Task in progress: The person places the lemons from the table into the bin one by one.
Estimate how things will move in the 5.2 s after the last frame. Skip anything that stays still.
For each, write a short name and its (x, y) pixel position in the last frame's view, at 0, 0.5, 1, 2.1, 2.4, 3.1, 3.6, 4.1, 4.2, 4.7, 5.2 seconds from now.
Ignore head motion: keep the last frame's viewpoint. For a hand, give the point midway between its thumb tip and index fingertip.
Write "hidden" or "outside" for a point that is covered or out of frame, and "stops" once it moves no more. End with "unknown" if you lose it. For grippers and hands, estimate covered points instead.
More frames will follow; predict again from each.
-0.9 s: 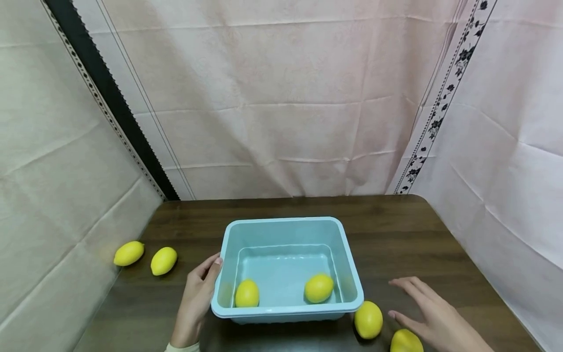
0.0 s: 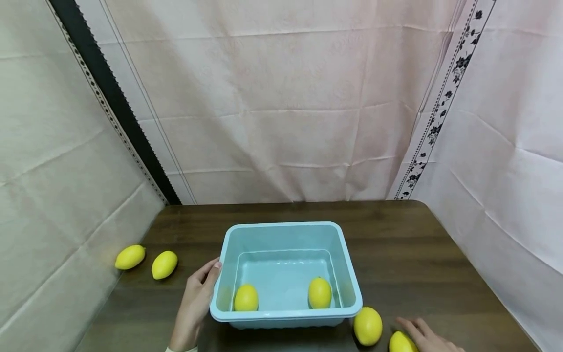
yellow lemon: (401, 341) (400, 339) (392, 338) (390, 333) (392, 326) (383, 294) (372, 275) (353, 263) (350, 262) (344, 256) (338, 250)

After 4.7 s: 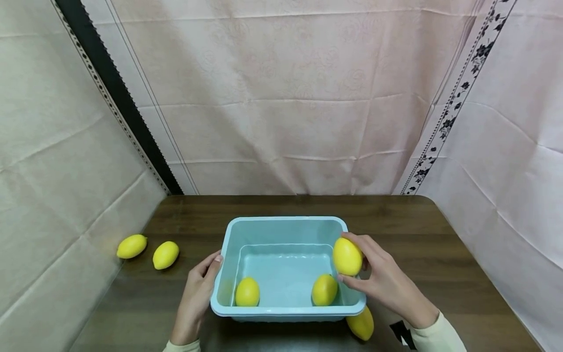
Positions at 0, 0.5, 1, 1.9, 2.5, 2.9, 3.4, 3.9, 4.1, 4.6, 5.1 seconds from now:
yellow lemon: (347, 257) (342, 251) (337, 250) (334, 246) (320, 266) stops
right hand: (338, 257) (332, 251) (327, 249) (324, 246) (326, 245) (337, 249) (357, 260) (359, 290) (356, 298) (351, 315) (349, 317)

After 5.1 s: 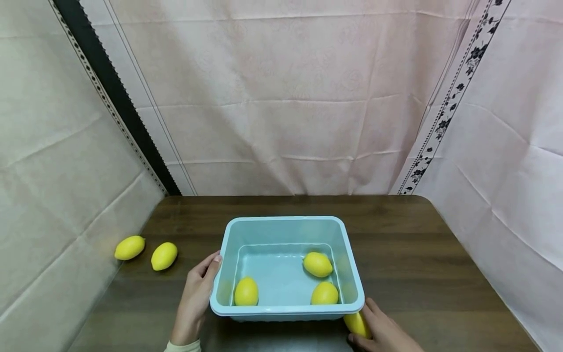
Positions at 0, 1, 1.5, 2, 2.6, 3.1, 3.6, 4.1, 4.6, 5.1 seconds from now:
yellow lemon: (357, 323) (360, 322) (363, 317) (369, 307) (371, 299) (375, 288) (379, 276) (375, 262) (366, 256) (354, 257)
right hand: (347, 316) (349, 315) (351, 312) (353, 302) (358, 295) (363, 284) (364, 270) (362, 259) (354, 254) (344, 256)

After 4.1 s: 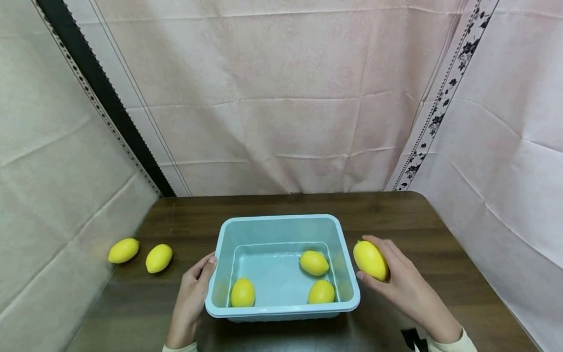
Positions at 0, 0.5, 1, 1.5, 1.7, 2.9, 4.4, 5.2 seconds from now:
yellow lemon: (370, 260) (361, 254) (349, 256) (334, 262) (329, 265) (318, 265) (256, 266) (256, 266)
right hand: (358, 257) (350, 252) (339, 254) (322, 263) (318, 265) (308, 266) (290, 278) (297, 272)

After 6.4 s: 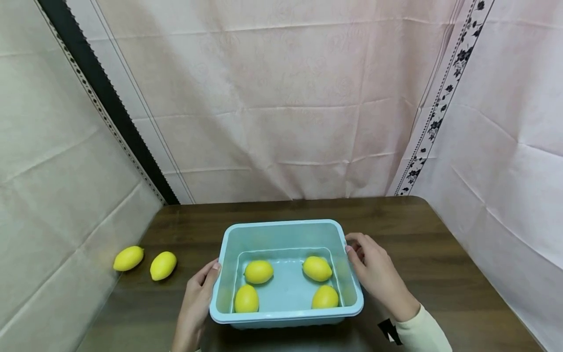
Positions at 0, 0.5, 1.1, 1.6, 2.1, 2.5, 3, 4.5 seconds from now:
yellow lemon: (163, 266) (163, 266) (163, 266) (163, 266) (163, 266) (163, 266) (163, 266) (176, 265)
left hand: (216, 259) (217, 259) (217, 259) (217, 257) (206, 248) (181, 247) (175, 254) (179, 263)

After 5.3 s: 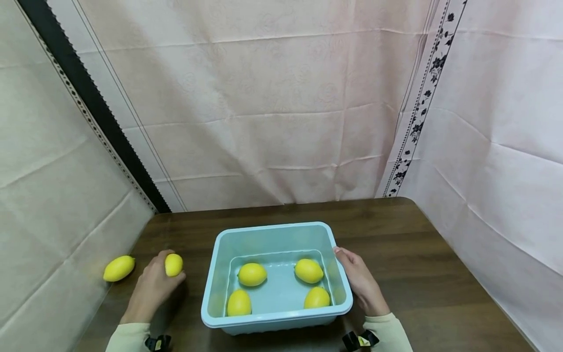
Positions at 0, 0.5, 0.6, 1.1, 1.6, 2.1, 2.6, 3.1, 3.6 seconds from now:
yellow lemon: (172, 265) (177, 261) (176, 259) (181, 255) (197, 255) (213, 256) (226, 255) (232, 258) (239, 259)
left hand: (176, 263) (180, 257) (180, 257) (190, 251) (204, 254) (219, 256) (232, 257) (241, 259) (247, 261)

